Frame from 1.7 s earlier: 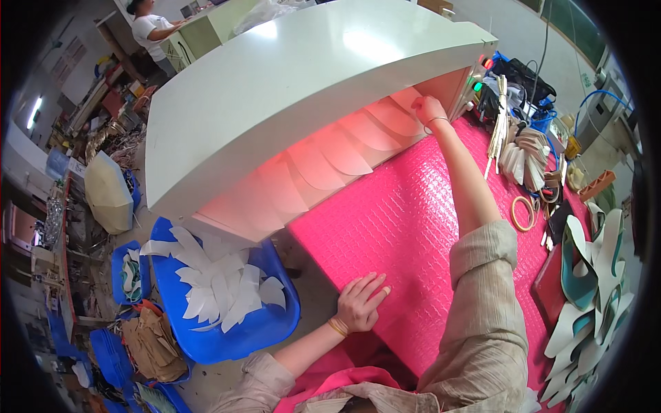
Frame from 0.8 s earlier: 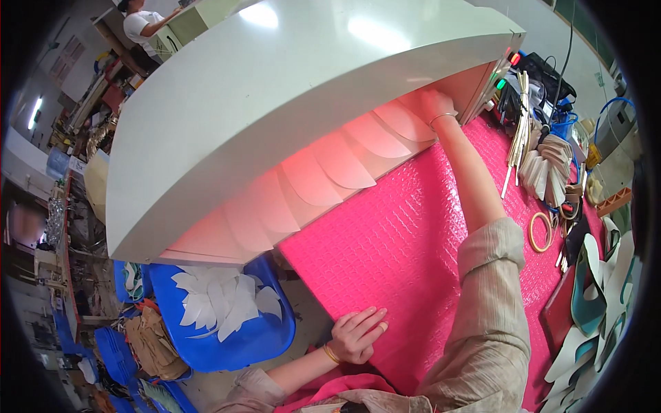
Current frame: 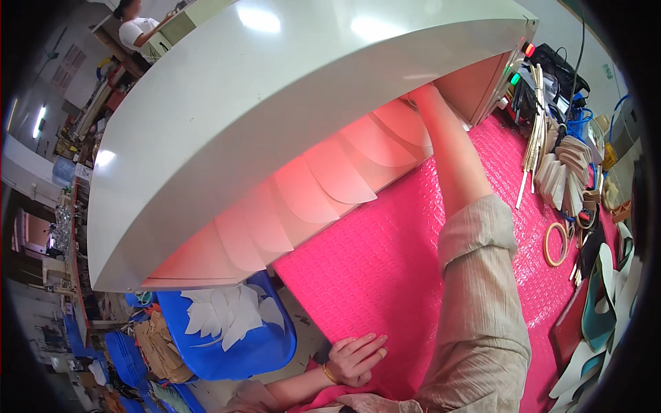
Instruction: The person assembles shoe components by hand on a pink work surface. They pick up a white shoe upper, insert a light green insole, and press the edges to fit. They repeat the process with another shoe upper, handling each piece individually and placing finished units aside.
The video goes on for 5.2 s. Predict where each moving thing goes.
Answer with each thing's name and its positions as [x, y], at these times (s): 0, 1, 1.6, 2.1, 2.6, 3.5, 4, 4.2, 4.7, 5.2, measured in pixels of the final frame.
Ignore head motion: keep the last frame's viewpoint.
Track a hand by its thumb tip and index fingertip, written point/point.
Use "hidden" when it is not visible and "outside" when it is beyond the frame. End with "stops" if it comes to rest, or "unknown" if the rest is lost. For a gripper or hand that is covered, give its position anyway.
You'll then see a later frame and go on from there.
white shoe upper with green and teal lining: [599, 305] [599, 305] [599, 305] [603, 310] hidden [481, 372] outside outside outside [485, 410]
curved white heel stiffener: [408, 103] [436, 104] [433, 99] stops
left hand: [366, 362]/[384, 350] [369, 357]/[383, 343] [439, 370]/[453, 362] [605, 299]/[617, 294] unknown
right hand: [396, 70]/[388, 60] [459, 141]/[441, 132] outside/[521, 406] unknown

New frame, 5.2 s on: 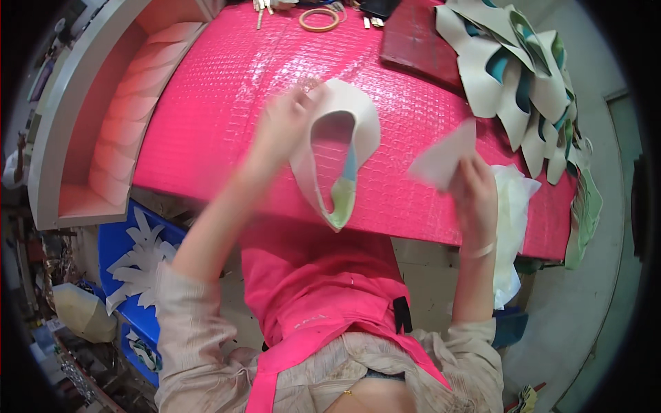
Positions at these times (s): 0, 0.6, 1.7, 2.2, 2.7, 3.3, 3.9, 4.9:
white shoe upper with green and teal lining: [339, 139] [304, 217] [307, 225] [304, 226] [307, 223] [328, 168] [314, 120] [314, 120]
translucent toe reinforcement sheet: [446, 157] [360, 187] [311, 189] [306, 189] [309, 190] [337, 118] [318, 85] [318, 85]
curved white heel stiffener: hidden hidden hidden hidden hidden [91, 188] [96, 174] [76, 275]
left hand: [328, 110]/[321, 114] [296, 215]/[293, 192] [292, 201]/[283, 177] [279, 220]/[286, 195] [279, 217]/[284, 185] [288, 150]/[302, 143] [130, 167]/[123, 161] [95, 79]/[124, 76]
right hand: [453, 155]/[437, 145] [359, 179]/[338, 184] [325, 177]/[335, 194] [317, 232]/[313, 193] [344, 177]/[349, 156] [384, 126]/[376, 102] [383, 65]/[374, 56] [194, 219]/[180, 162]

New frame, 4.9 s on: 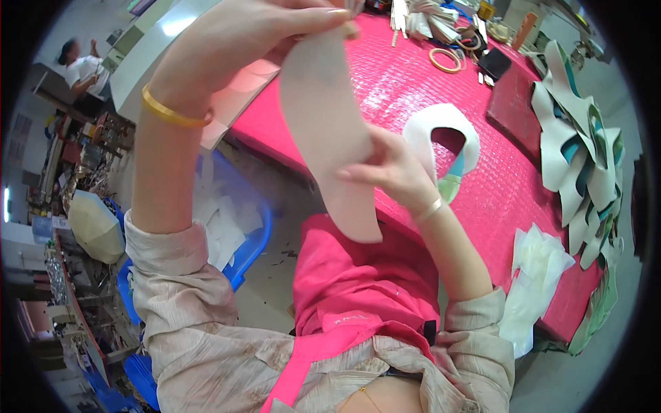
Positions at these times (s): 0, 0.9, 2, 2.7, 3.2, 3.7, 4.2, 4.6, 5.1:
white shoe upper with green and teal lining: [444, 139] [472, 121] [505, 67] [472, 137] [460, 127] [451, 128] [452, 128] [439, 135] [440, 141]
translucent toe reinforcement sheet: [442, 116] [466, 99] hidden hidden [471, 90] [461, 93] [458, 97] [441, 96] [441, 88]
curved white heel stiffener: [328, 134] [547, 161] [538, 139] [543, 131] [522, 200] [492, 174] [475, 165] [455, 174] [447, 175]
left hand: [344, 8]/[348, 25] [489, 133]/[501, 162] [524, 79]/[524, 103] [535, 76]/[529, 88] [450, 190]/[459, 179] [441, 192]/[445, 177] [436, 197]/[436, 193] [443, 183]/[436, 148] [434, 188]/[420, 133]
right hand: [349, 173]/[347, 121] [526, 166]/[539, 147] [512, 178]/[549, 156] [478, 155]/[499, 142] [494, 207]/[506, 191] [497, 169]/[501, 155] [475, 141]/[476, 134] [448, 156]/[450, 147] [467, 138]/[459, 130]

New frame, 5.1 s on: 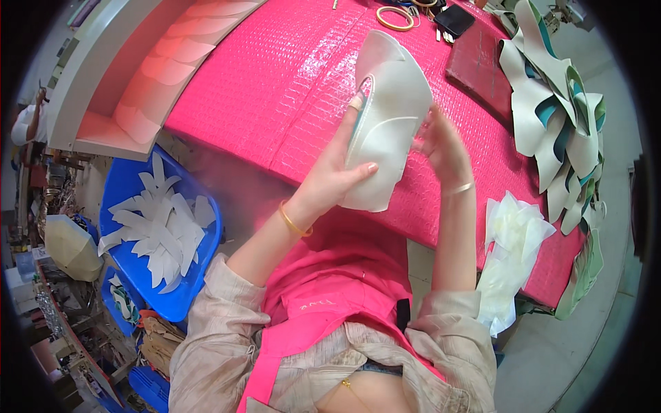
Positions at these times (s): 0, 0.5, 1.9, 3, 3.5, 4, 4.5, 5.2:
white shoe upper with green and teal lining: [390, 108] [421, 117] [379, 111] [419, 119] [421, 125] [421, 128] [417, 118] [351, 79]
translucent toe reinforcement sheet: [390, 50] [430, 65] hidden [410, 62] [426, 67] [421, 66] hidden hidden
curved white heel stiffener: [380, 160] [413, 153] [382, 137] [434, 152] [419, 155] [427, 154] [414, 131] [334, 90]
left hand: [381, 165]/[361, 102] [388, 179]/[388, 168] [396, 156]/[397, 145] [422, 199]/[426, 185] [407, 192]/[414, 176] [412, 209]/[415, 188] [395, 164]/[406, 150] [369, 119]/[298, 97]
right hand: [419, 104]/[411, 94] [462, 82]/[445, 89] [423, 153]/[412, 149] [472, 133]/[439, 135] [472, 147]/[439, 165] [474, 147]/[439, 149] [444, 128]/[415, 118] [341, 134]/[341, 115]

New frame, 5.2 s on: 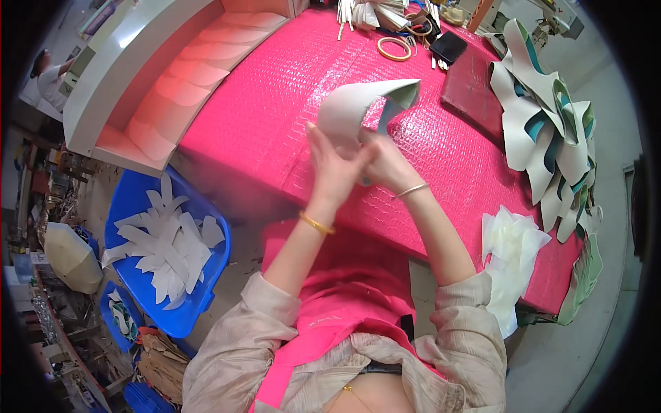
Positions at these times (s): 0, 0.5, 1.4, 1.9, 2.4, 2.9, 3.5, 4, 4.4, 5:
white shoe upper with green and teal lining: [356, 108] [354, 142] [406, 113] [404, 143] [401, 144] [399, 168] [397, 172] [405, 159] [437, 139] [364, 159]
left hand: [373, 144]/[308, 124] [335, 118]/[331, 123] [397, 151]/[414, 122] [385, 180]/[414, 164] [378, 184]/[408, 170] [354, 192]/[342, 163] [403, 205]/[406, 178] [409, 199]/[405, 189] [407, 156]/[411, 151] [383, 188]/[374, 182]
right hand: [348, 159]/[347, 142] [369, 91]/[379, 97] [480, 89]/[453, 92] [444, 94]/[442, 106] [435, 86]/[436, 97] [452, 161]/[465, 155] [444, 200]/[438, 191] [449, 199]/[447, 198] [453, 158]/[448, 150] [407, 186]/[408, 173]

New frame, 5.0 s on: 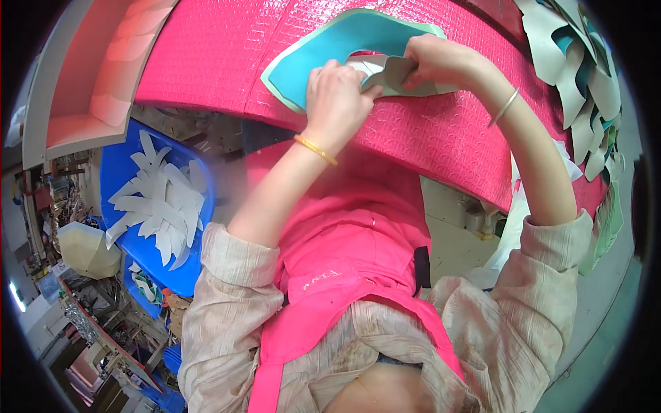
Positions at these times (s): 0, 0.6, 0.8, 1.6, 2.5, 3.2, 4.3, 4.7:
white shoe upper with green and teal lining: [346, 57] [351, 61] [349, 63] [354, 62] [474, 53] [457, 55] [444, 62] [431, 56]
left hand: [376, 91]/[364, 83] [378, 85]/[368, 65] [384, 123]/[391, 97] [412, 121]/[414, 93] [439, 110]/[437, 100] [449, 108]/[450, 86] [373, 124]/[371, 120] [376, 123]/[383, 107]
right hand: [409, 86]/[408, 72] [404, 87]/[407, 69] [403, 86]/[404, 70] [424, 77]/[422, 65] [452, 61]/[440, 37] [452, 61]/[444, 43] [425, 86]/[417, 80] [404, 79]/[400, 68]

